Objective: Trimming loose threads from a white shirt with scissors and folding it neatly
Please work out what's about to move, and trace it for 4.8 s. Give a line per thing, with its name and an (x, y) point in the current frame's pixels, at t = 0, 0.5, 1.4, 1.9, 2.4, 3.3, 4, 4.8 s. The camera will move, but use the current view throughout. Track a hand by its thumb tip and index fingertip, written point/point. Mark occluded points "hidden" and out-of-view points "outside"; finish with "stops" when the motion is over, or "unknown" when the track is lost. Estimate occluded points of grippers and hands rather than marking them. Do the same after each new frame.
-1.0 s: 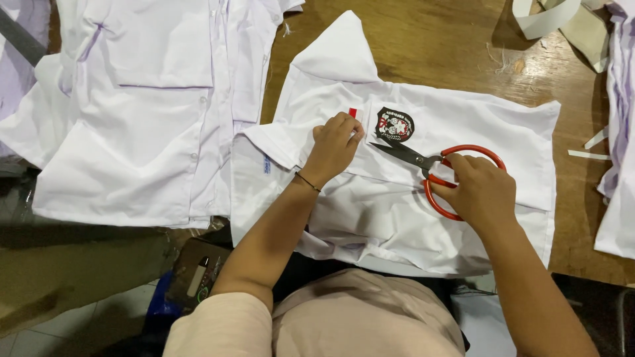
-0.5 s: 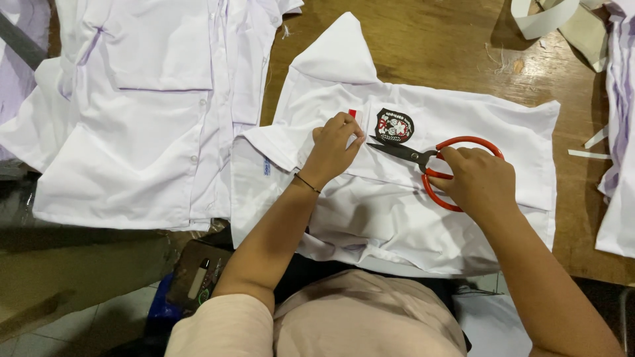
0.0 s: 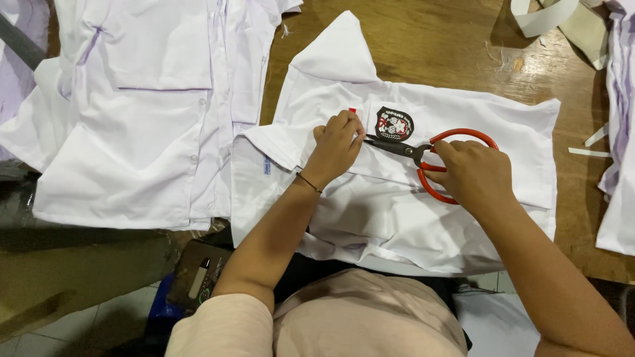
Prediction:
red-handled scissors: (425, 155) (423, 155) (468, 163) (478, 169) (477, 170) (479, 166) (438, 74) (434, 73)
left hand: (360, 136)/(360, 139) (360, 137)/(359, 140) (356, 152)/(366, 137) (400, 173)/(383, 177) (447, 207)/(443, 188) (431, 219)/(427, 214) (404, 215)/(392, 212) (374, 192)/(370, 195)
right hand: (431, 174)/(441, 152) (434, 174)/(440, 154) (454, 172)/(466, 173) (457, 180)/(478, 179) (461, 179)/(481, 180) (464, 177)/(483, 179) (449, 89)/(451, 67) (478, 93)/(480, 78)

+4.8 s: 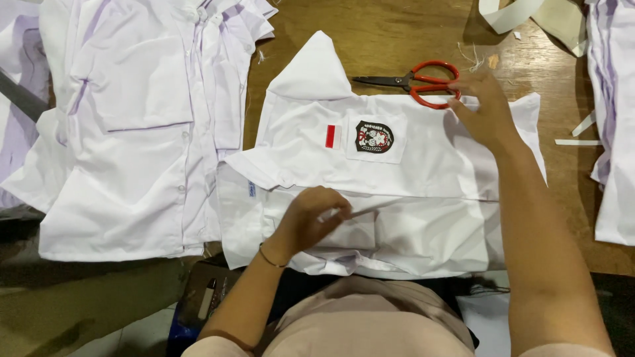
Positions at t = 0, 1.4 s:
left hand: (349, 211)/(346, 215) (235, 171)/(229, 162)
right hand: (450, 100)/(450, 86) (528, 158)/(535, 165)

